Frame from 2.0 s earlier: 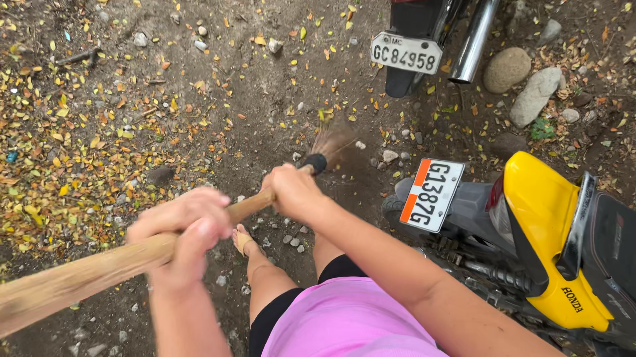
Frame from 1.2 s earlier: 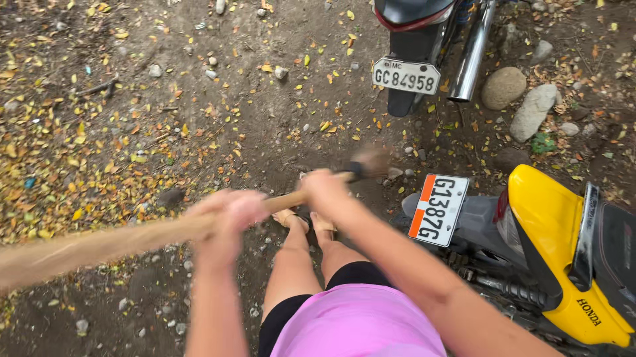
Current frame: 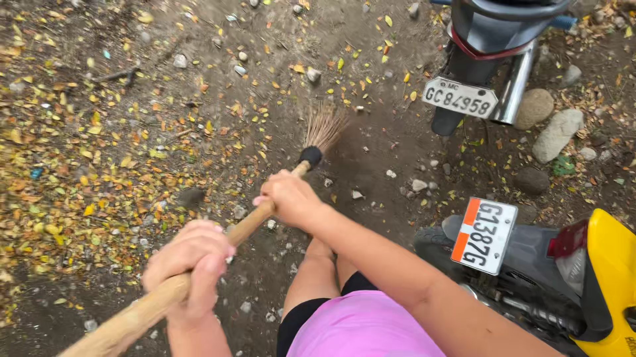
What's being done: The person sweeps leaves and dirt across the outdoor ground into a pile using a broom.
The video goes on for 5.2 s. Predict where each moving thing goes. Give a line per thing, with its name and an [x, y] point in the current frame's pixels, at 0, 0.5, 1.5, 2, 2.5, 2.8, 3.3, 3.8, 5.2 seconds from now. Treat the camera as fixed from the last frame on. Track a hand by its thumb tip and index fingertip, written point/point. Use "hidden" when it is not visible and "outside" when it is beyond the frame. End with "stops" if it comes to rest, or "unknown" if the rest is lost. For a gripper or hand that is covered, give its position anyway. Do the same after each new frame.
stick broom with long wooden handle: [250, 222] [214, 211] [256, 143] [311, 87] [323, 82] [276, 53] [365, 45] outside outside
left hand: [222, 245]/[228, 251] [189, 229]/[194, 238] [206, 138]/[202, 147] [301, 60]/[306, 64] [290, 37]/[299, 47] outside/[275, 12] [354, 2]/[357, 15] outside outside
right hand: [262, 203]/[274, 201] [219, 195]/[231, 192] [289, 143]/[284, 140] [307, 92]/[306, 94] [333, 107]/[329, 106] [280, 84]/[276, 80] [368, 66]/[367, 65] [245, 30]/[240, 27] outside

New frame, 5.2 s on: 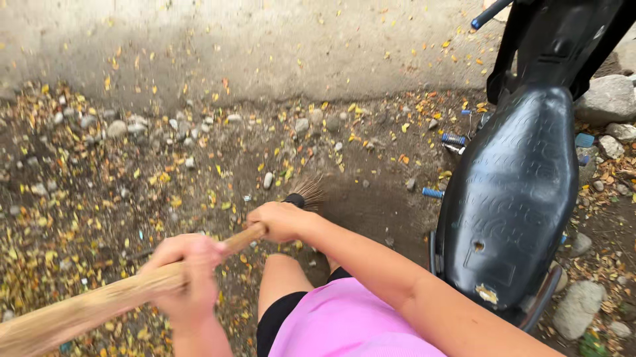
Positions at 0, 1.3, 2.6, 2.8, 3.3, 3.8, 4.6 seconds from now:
stick broom with long wooden handle: [241, 239] outside outside outside outside outside outside
left hand: [207, 241]/[213, 245] outside outside outside outside outside outside
right hand: [263, 236]/[258, 230] [363, 3]/outside outside outside outside [422, 9]/[421, 11] outside

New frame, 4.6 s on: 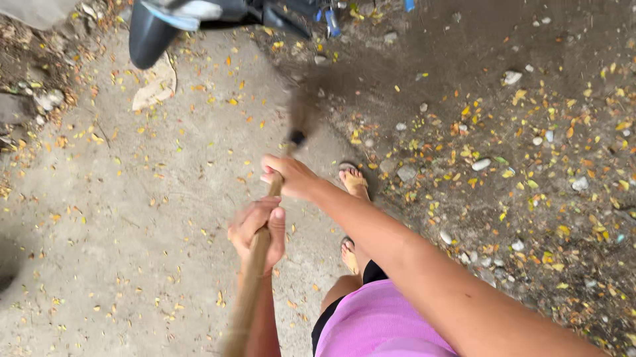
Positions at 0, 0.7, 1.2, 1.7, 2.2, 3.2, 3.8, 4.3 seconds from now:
stick broom with long wooden handle: [274, 189] [297, 260] [415, 276] [459, 291] [407, 255] [422, 179] [532, 184] [543, 186]
left hand: [279, 205]/[277, 211] [293, 304]/[293, 307] [404, 289]/[408, 296] [501, 331]/[488, 337] [406, 307]/[406, 314] [459, 199]/[451, 206] [561, 187]/[558, 196] [574, 181]/[576, 189]
right hand: [264, 179]/[274, 173] [295, 232]/[300, 229] [416, 265]/[419, 260] [427, 267]/[435, 261] [393, 227]/[401, 221] [398, 167]/[401, 162] [508, 183]/[518, 170] [518, 182]/[522, 176]

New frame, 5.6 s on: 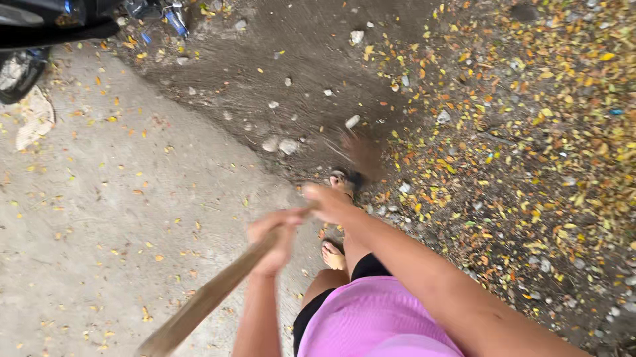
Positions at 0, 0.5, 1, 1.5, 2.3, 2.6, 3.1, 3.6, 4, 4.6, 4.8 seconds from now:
stick broom with long wooden handle: [301, 212] [279, 249] [350, 263] [305, 306] [381, 284] [404, 277] [385, 225] [301, 159] [289, 142] [366, 33] [352, 9]
left hand: [293, 218]/[299, 219] [265, 283]/[268, 287] [325, 268]/[332, 273] [314, 337]/[312, 345] [389, 303]/[393, 301] [388, 282]/[394, 286] [387, 232]/[391, 236] [287, 158]/[291, 165] [272, 129]/[278, 132] outside/[374, 1] outside
right hand: [309, 208]/[313, 201] [291, 228]/[291, 220] [357, 256]/[360, 248] [293, 287]/[300, 281] [373, 277]/[378, 269] [412, 277]/[415, 262] [382, 225]/[385, 219] [309, 157]/[310, 148] [293, 145]/[294, 139] [351, 51]/[355, 44] [353, 37]/[355, 24]

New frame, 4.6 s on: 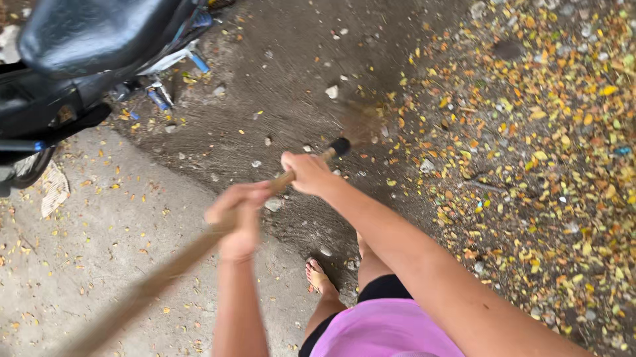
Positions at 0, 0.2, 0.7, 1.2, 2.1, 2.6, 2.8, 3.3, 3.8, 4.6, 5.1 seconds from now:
stick broom with long wooden handle: [279, 183] [250, 183] [385, 212] [287, 232] [336, 305] [345, 256] [357, 198] [387, 140] [372, 111] [380, 49] outside
left hand: [252, 194]/[257, 195] [213, 195]/[220, 201] [381, 206]/[386, 205] [277, 273]/[279, 275] [343, 326]/[347, 322] [327, 290]/[330, 292] [371, 234]/[367, 233] [373, 125]/[379, 132] [375, 102]/[380, 96] [374, 13]/[382, 17] outside
right hand: [284, 174]/[287, 168] [278, 170]/[277, 162] [387, 205]/[392, 200] [294, 209]/[298, 203] [351, 283]/[356, 280] [357, 232]/[358, 227] [347, 179]/[354, 174] [397, 147]/[400, 139] [363, 118]/[364, 113] [383, 71]/[384, 67] outside

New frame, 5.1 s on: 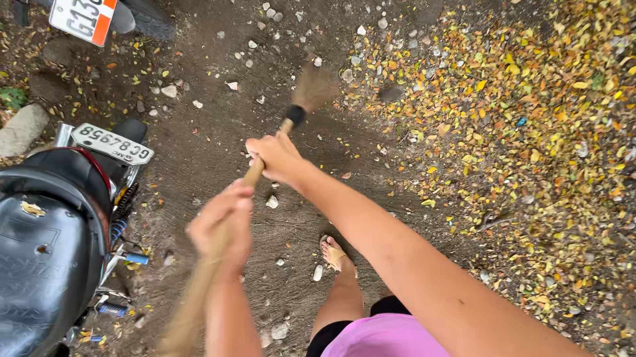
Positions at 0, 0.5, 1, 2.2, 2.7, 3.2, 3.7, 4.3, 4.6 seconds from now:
stick broom with long wooden handle: [252, 176] [311, 203] [297, 228] [399, 289] [417, 289] [395, 211] [349, 130] [370, 60] [375, 46]
left hand: [249, 203]/[249, 201] [281, 217]/[289, 212] [291, 248]/[297, 244] [434, 342]/[439, 340] [419, 319]/[427, 317] [411, 217]/[417, 216] [329, 110]/[337, 117] [384, 21]/[381, 36] [395, 2]/[390, 20]
right hand: [253, 163]/[260, 160] [328, 198]/[327, 193] [295, 219]/[296, 214] [387, 260]/[386, 252] [409, 278]/[412, 271] [380, 206]/[386, 201] [353, 143]/[362, 133] [354, 83]/[354, 78] [360, 71]/[356, 68]

